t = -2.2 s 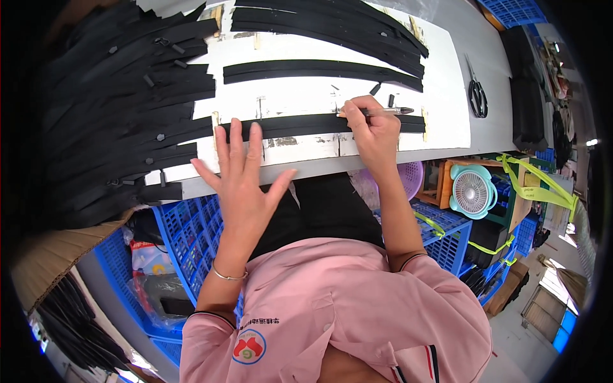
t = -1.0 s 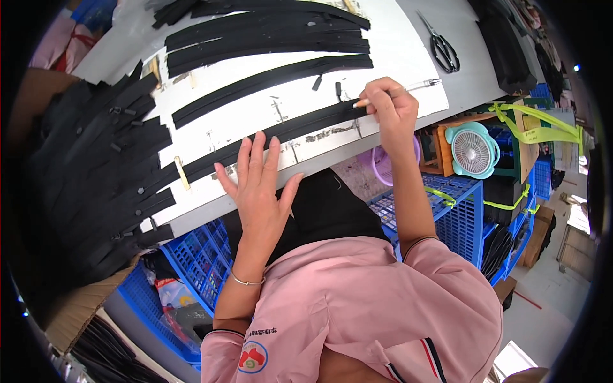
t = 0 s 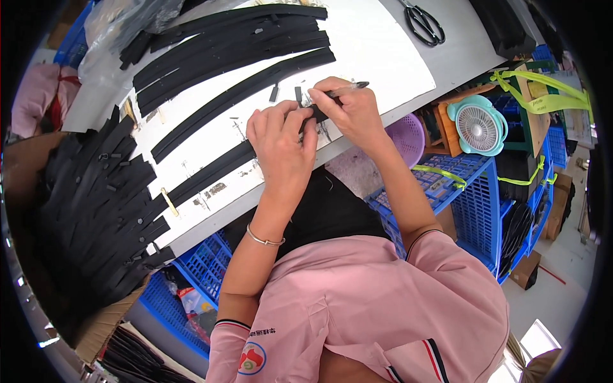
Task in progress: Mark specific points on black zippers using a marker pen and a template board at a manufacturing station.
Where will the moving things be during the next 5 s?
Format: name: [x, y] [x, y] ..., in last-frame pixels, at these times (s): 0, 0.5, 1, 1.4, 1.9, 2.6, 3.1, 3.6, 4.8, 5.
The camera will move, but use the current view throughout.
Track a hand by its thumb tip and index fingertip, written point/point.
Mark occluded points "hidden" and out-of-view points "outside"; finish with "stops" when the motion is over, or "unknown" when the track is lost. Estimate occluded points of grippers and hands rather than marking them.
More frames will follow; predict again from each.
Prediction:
marker pen: [337, 93] [337, 95] [380, 88] [377, 85] [369, 85] [318, 153] [357, 136] [358, 123] [222, 153] [223, 156]
black zipper: [247, 151] [247, 151] [233, 96] [230, 86] stops
black zipper: hidden hidden hidden hidden [102, 217] [202, 189] [250, 142] [252, 139] [243, 153] [243, 153]
left hand: [311, 123]/[308, 114] [308, 124]/[305, 114] [263, 95]/[280, 70] [168, 175]/[164, 148] [142, 183]/[137, 179] [285, 127]/[282, 120] [223, 179]/[208, 167] [216, 187]/[193, 174] [232, 198]/[201, 183] [232, 199]/[201, 185]
right hand: [314, 95]/[317, 97] [316, 105]/[318, 107] [356, 83]/[349, 87] [352, 80]/[345, 84] [339, 82]/[333, 85] [303, 139]/[298, 123] [345, 109]/[344, 95] [351, 100]/[347, 87] [201, 169]/[206, 164] [201, 173]/[206, 171]

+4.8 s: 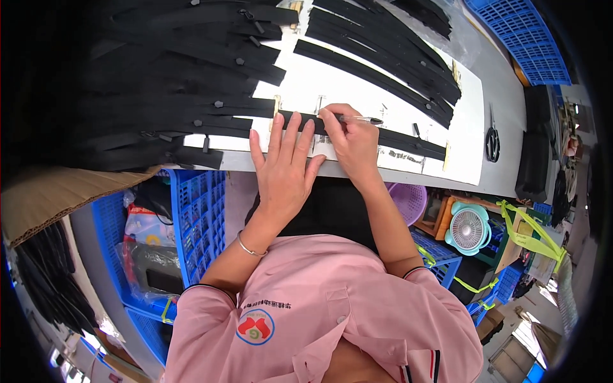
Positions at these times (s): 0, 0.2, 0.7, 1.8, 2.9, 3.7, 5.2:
marker pen: [352, 119] [355, 122] [345, 125] [398, 134] [440, 142] [433, 145] [457, 154]
right hand: [323, 114]/[324, 113] [323, 117]/[322, 119] [325, 128]/[323, 131] [380, 128]/[378, 134] [427, 134]/[421, 134] [422, 141]/[418, 142] [443, 140]/[436, 137]

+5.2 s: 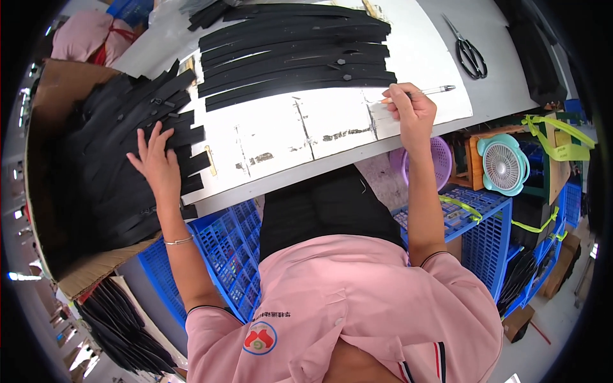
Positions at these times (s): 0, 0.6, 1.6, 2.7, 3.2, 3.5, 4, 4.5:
marker pen: [419, 94] [370, 159] [406, 142] [274, 129] [270, 137] [336, 110] stops
black zipper: [129, 163] [258, 139] [299, 130] stops
left hand: [165, 154]/[168, 133] [329, 131]/[320, 101] [272, 174]/[244, 148] [277, 173]/[240, 148] [275, 173]/[241, 148] [274, 173]/[238, 149] [322, 168]/[297, 133] unknown
right hand: [391, 88]/[385, 89] [356, 127]/[365, 106] [395, 116]/[395, 96] [249, 138]/[251, 136] [253, 150]/[257, 149] [301, 115]/[301, 118] [308, 109]/[310, 111] [307, 118]/[311, 122]

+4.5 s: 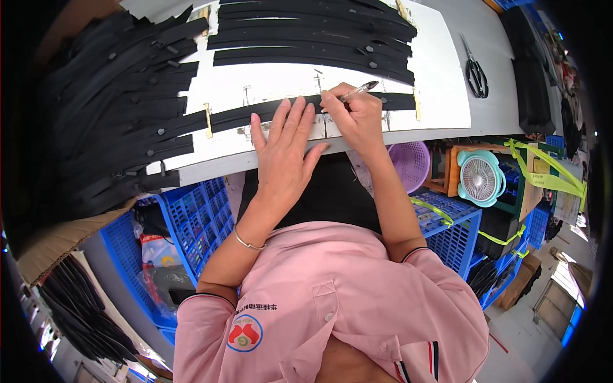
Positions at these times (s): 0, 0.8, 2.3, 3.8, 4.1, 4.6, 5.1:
marker pen: [351, 95] [419, 92] [417, 103] [422, 95] [430, 98] [362, 143] [417, 144]
black zipper: [316, 104] [316, 104] [320, 53] hidden hidden hidden hidden
black zipper: hidden hidden hidden [110, 144] [165, 122] [245, 109] [310, 105]
bunch of black zippers: [314, 26] [314, 26] [323, 24] outside stops
right hand: [324, 95]/[325, 100] [397, 82]/[389, 87] [394, 94]/[388, 101] [404, 85]/[396, 88] [405, 82]/[401, 76] [350, 124]/[360, 100] [413, 116]/[412, 103]

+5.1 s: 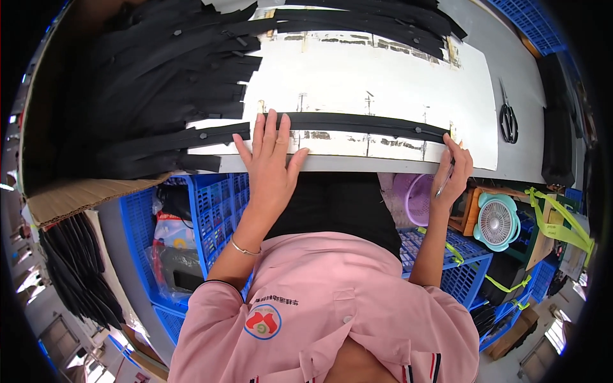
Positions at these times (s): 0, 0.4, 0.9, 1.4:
marker pen: [445, 177] [413, 134] [340, 111] [335, 114]
right hand: [447, 151]/[447, 138] [380, 118]/[374, 109] [311, 110]/[312, 109] [308, 117]/[312, 121]

